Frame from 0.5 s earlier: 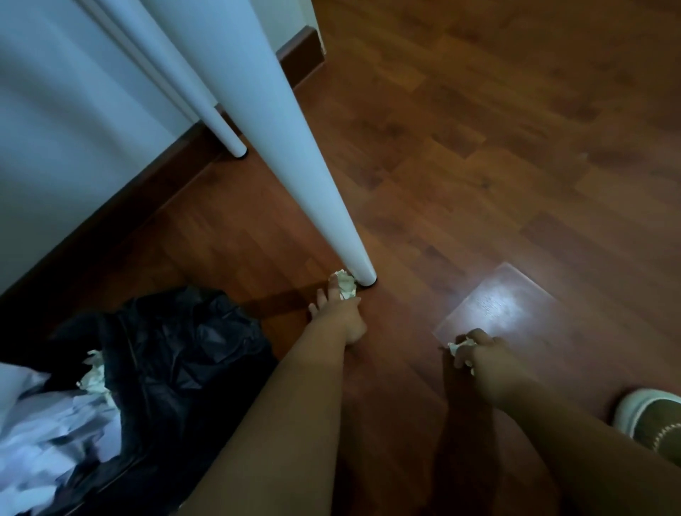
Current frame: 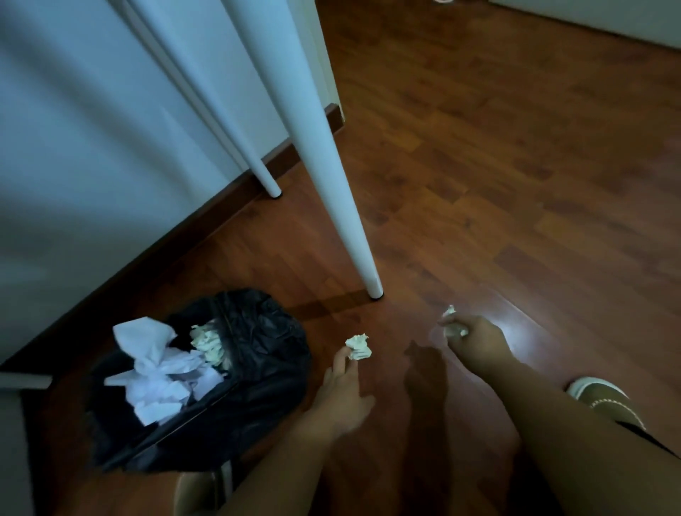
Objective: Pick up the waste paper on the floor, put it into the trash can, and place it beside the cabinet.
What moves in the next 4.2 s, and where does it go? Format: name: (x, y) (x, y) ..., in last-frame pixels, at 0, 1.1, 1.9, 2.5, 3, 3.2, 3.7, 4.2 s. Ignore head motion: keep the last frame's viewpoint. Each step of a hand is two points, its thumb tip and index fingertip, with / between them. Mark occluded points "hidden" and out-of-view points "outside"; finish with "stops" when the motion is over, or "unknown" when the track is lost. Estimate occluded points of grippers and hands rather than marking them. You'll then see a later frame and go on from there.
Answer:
black trash can with bag liner: (200, 381) (227, 375) outside outside outside outside outside outside
crumpled pale yellow paper ball: (359, 347) (120, 436) outside hidden hidden outside outside outside
crumpled pale yellow paper ball: (453, 319) (198, 382) outside hidden hidden outside outside outside
left hand: (373, 395)/(357, 349) (101, 459)/(94, 436) outside unknown
right hand: (452, 335)/(438, 325) (228, 374)/(234, 349) outside unknown

